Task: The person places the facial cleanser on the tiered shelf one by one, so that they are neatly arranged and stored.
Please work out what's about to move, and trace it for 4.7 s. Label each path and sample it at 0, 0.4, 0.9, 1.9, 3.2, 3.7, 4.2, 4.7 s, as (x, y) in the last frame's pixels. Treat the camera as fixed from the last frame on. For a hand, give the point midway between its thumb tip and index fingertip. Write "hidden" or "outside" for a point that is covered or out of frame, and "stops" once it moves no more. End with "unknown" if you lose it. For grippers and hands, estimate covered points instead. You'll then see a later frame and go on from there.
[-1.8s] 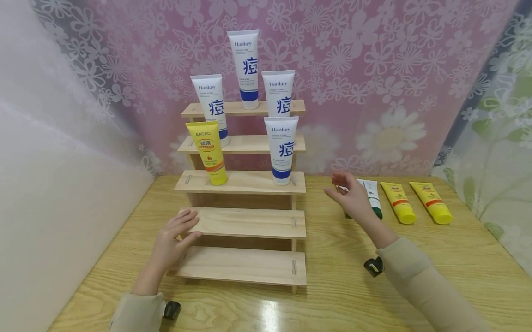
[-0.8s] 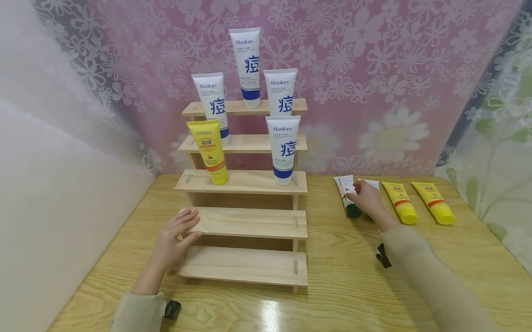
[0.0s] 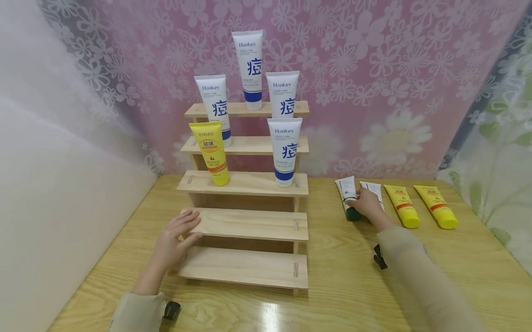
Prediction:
white tube with green cap: (349, 197) (348, 196) (346, 197) (346, 193) (337, 205) (311, 209) (281, 206) (250, 200)
right hand: (356, 198) (353, 199) (353, 200) (355, 199) (340, 212) (316, 217) (286, 215) (256, 208)

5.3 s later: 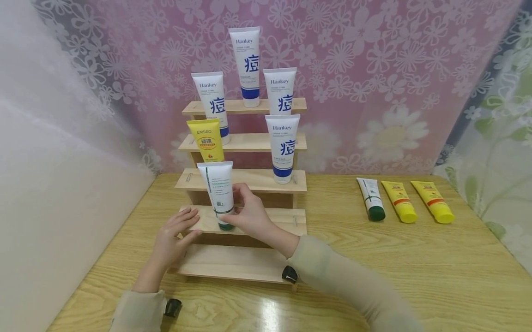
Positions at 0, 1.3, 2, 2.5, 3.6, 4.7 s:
white tube with green cap: (220, 195) (208, 193) stops
right hand: (228, 202) (218, 202) (241, 203) (272, 206) (334, 194) (375, 191)

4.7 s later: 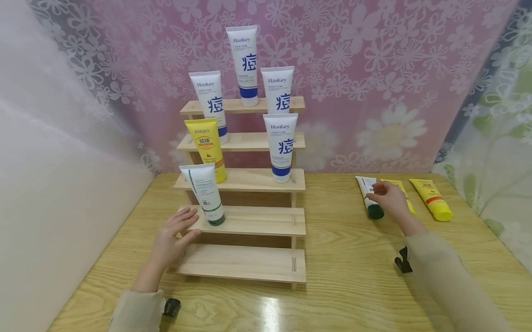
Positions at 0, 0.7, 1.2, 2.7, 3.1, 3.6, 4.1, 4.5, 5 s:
white tube with green cap: (369, 196) (369, 196) (362, 194) (360, 190) (361, 188) (360, 190) (344, 196) (326, 197) (305, 193)
right hand: (374, 189) (376, 193) (370, 195) (365, 195) (364, 195) (359, 197) (346, 204) (329, 205) (307, 202)

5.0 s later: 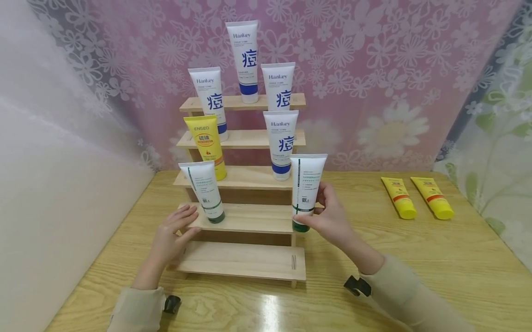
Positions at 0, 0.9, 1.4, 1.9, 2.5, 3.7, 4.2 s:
white tube with green cap: (305, 192) (274, 193) stops
right hand: (307, 201) (280, 201) (278, 199) (279, 199) (295, 202) (384, 190) (409, 189)

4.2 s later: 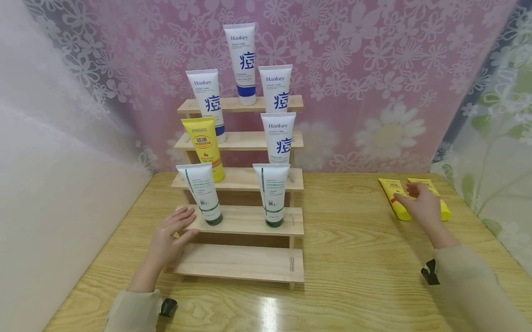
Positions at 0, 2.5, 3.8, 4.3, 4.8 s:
yellow cleanser tube: (395, 198) (389, 193) (355, 215) (323, 237) (281, 241)
right hand: (406, 190) (391, 198) (354, 222) (324, 241) (283, 248)

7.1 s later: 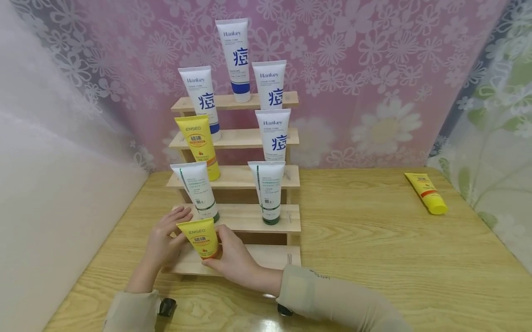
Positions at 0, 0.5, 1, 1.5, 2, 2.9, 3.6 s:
right hand: (212, 248) (225, 243) (266, 244) (322, 230) (390, 197) unknown

